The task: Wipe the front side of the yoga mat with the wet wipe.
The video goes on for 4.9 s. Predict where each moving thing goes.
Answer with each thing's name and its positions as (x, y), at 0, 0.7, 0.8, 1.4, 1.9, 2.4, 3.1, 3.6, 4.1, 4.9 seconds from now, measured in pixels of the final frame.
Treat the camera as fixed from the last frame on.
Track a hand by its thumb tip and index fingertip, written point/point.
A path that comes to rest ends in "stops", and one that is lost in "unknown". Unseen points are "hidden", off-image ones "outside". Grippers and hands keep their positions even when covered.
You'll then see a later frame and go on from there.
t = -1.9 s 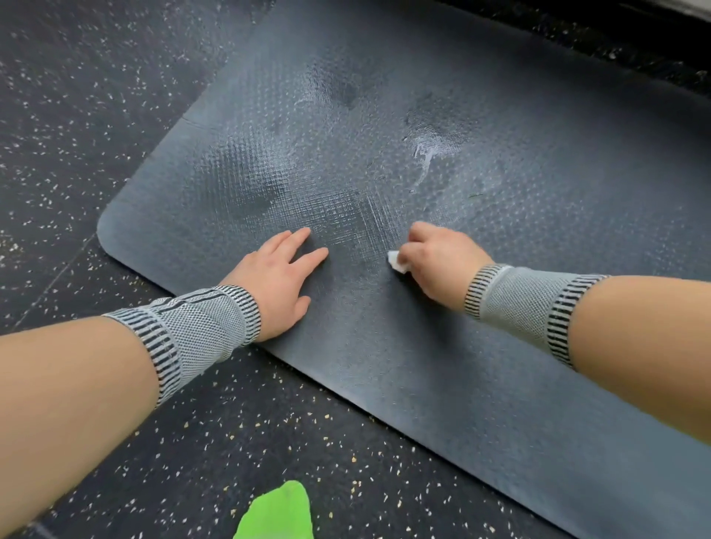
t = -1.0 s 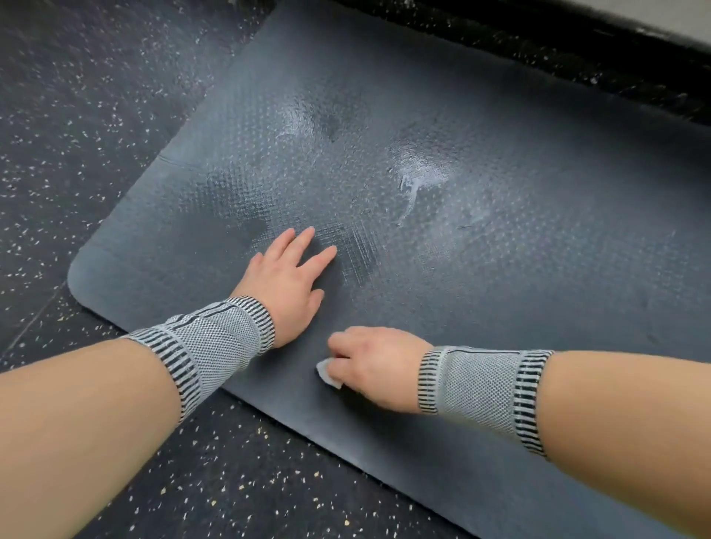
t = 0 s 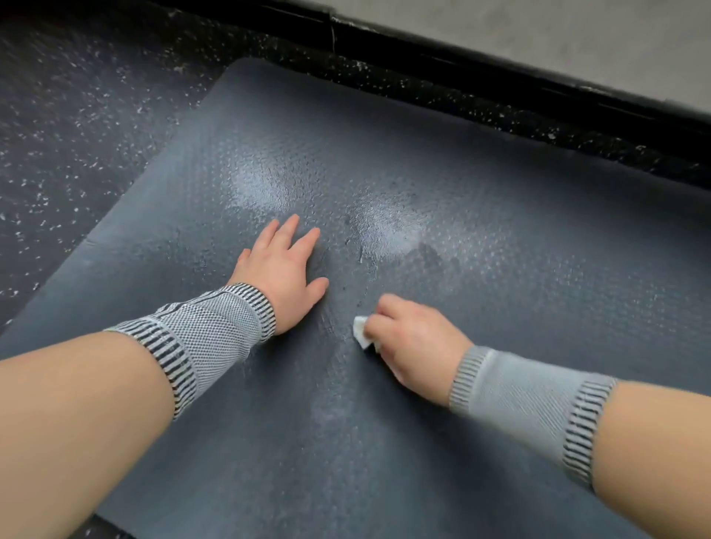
crumpled white wet wipe: (362, 331) (391, 272) (405, 220) (443, 130) (433, 120) (427, 110) (400, 137) (410, 148) (413, 165) (333, 302)
left hand: (325, 276)/(312, 221) (351, 265)/(311, 189) (352, 266)/(312, 188) (351, 267)/(310, 188) (351, 269)/(310, 190) (350, 269)/(309, 190) (345, 271)/(307, 191) (348, 271)/(307, 190) (351, 264)/(311, 186) (312, 305)/(313, 233)
right hand: (381, 339)/(371, 336) (406, 277)/(397, 276) (419, 222)/(411, 217) (448, 129)/(447, 125) (440, 118)/(438, 112) (432, 107)/(428, 103) (410, 144)/(395, 140) (417, 153)/(407, 145) (417, 164)/(405, 161) (341, 303)/(328, 302)

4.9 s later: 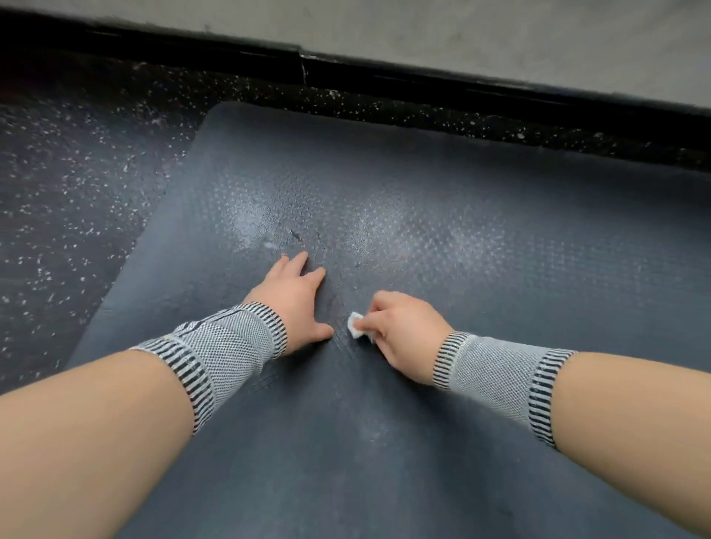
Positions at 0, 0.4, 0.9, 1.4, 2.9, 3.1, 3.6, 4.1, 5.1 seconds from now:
crumpled white wet wipe: (358, 326) (356, 274) (354, 308) (375, 317) (342, 448) outside (307, 421) (298, 380) (289, 337)
left hand: (336, 332)/(322, 262) (317, 364)/(322, 272) (315, 363)/(319, 275) (306, 418)/(322, 324) (264, 512)/(284, 402) (258, 516)/(279, 404) (242, 471)/(248, 387) (213, 454)/(228, 383) (234, 394)/(244, 335)
right hand: (366, 326)/(352, 326) (366, 279)/(349, 272) (365, 310)/(347, 305) (385, 327)/(371, 316) (355, 461)/(343, 454) outside (318, 431)/(303, 418) (305, 389)/(296, 378) (302, 342)/(290, 337)

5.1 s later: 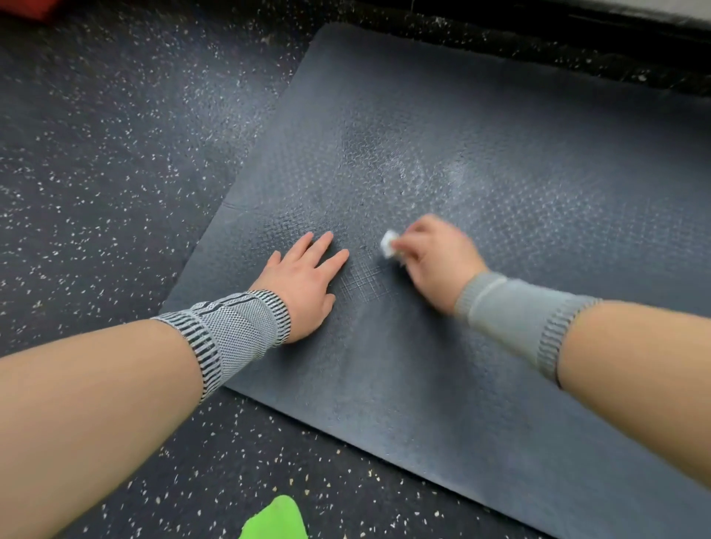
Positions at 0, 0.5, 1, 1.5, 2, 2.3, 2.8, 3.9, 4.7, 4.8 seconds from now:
crumpled white wet wipe: (390, 244) (388, 242) (399, 223) (421, 174) (441, 140) (437, 132) (440, 93) (406, 98) (407, 32) (412, 42)
left hand: (332, 291)/(343, 242) (348, 257)/(353, 213) (361, 203)/(356, 162) (370, 149)/(345, 118) (383, 186)/(347, 115) (383, 189)/(345, 118) (380, 192)/(347, 121) stops
right hand: (402, 249)/(389, 246) (401, 244)/(389, 246) (411, 224)/(398, 222) (434, 170)/(420, 172) (450, 134)/(439, 138) (446, 135)/(434, 133) (451, 92)/(441, 93) (419, 100)/(404, 103) (409, 26)/(406, 31) (420, 41)/(415, 39)

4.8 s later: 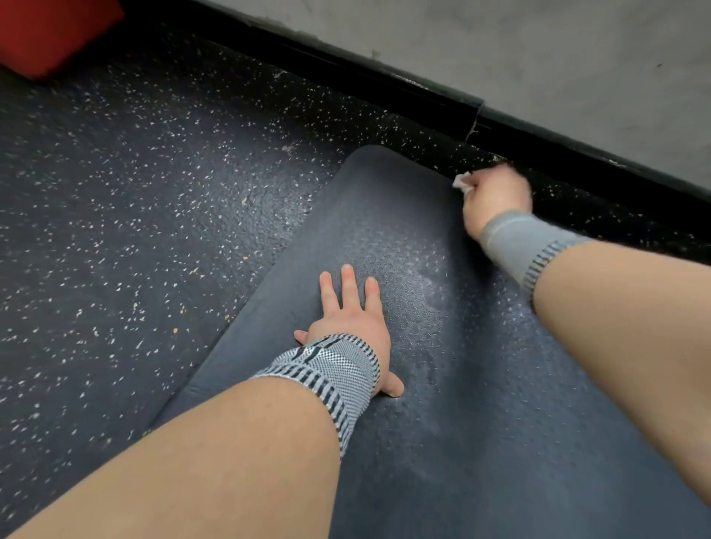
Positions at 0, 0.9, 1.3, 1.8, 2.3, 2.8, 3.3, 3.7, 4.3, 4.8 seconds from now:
crumpled white wet wipe: (462, 183) (401, 182) (351, 231) (332, 208) (322, 215) (431, 300) (511, 305) (429, 441) (449, 328) (403, 357)
left hand: (397, 390)/(368, 276) (398, 392)/(368, 276) (399, 394)/(367, 278) (399, 393)/(368, 277) (396, 392)/(367, 277) (395, 384)/(367, 270) (401, 382)/(369, 270) (340, 391)/(317, 323) (309, 407)/(292, 342) (298, 464)/(246, 349)
right hand: (472, 187)/(466, 178) (400, 177)/(398, 179) (355, 222)/(348, 224) (337, 196)/(330, 195) (330, 204)/(318, 204) (447, 294)/(428, 300) (531, 304)/(512, 290) (446, 449)/(421, 432) (466, 336)/(449, 316) (419, 364)/(399, 349)

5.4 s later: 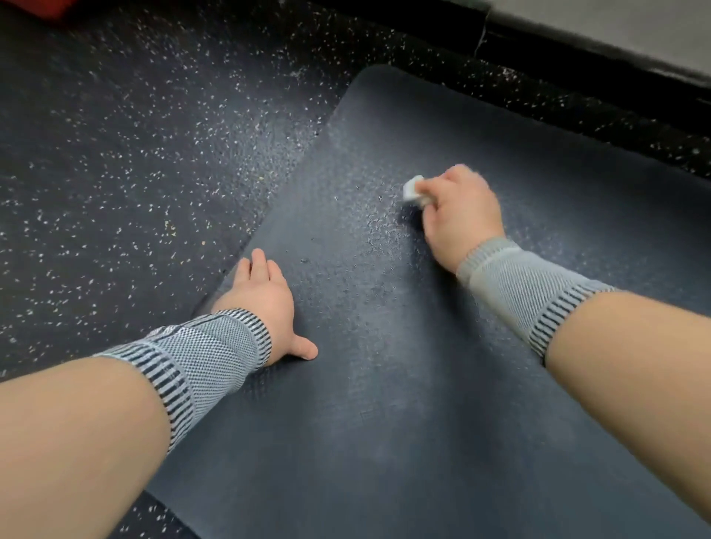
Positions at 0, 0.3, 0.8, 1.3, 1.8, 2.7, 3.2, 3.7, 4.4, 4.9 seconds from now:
crumpled white wet wipe: (414, 190) (343, 308) (320, 304) (303, 282) (284, 247) (293, 185) (381, 347) (364, 469) outside outside
left hand: (319, 352)/(266, 254) (319, 353)/(266, 256) (317, 350)/(268, 254) (318, 350)/(269, 254) (317, 347)/(267, 252) (319, 350)/(269, 251) (318, 347)/(267, 253) (282, 462)/(311, 391) (302, 521)/(352, 456) (297, 509)/(351, 442)
right hand: (432, 197)/(420, 189) (360, 320)/(339, 312) (335, 311)/(310, 309) (316, 283)/(294, 284) (296, 243)/(277, 244) (309, 192)/(288, 190) (387, 344)/(378, 339) (389, 489)/(365, 479) outside outside

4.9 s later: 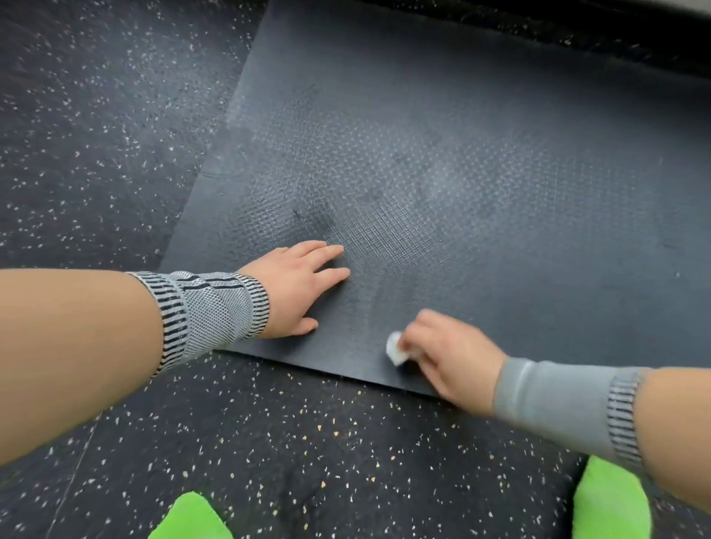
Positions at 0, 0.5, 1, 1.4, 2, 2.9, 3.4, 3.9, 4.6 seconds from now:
crumpled white wet wipe: (398, 349) (380, 250) (382, 217) (333, 264) (355, 175) (286, 229) (262, 227) (236, 214) (237, 128)
left hand: (321, 321)/(349, 262) (301, 317)/(327, 250) (287, 317)/(309, 250) (286, 317)/(304, 249) (281, 292)/(292, 243) (211, 259)/(212, 222) (204, 253)/(212, 223) (173, 230)/(187, 206) (146, 234)/(171, 189)
right hand: (418, 347)/(402, 343) (394, 257)/(381, 247) (391, 222)/(383, 212) (349, 264)/(335, 259) (369, 175)/(360, 170) (297, 224)/(286, 222) (271, 222)/(261, 221) (245, 208)/(236, 206) (254, 136)/(247, 130)

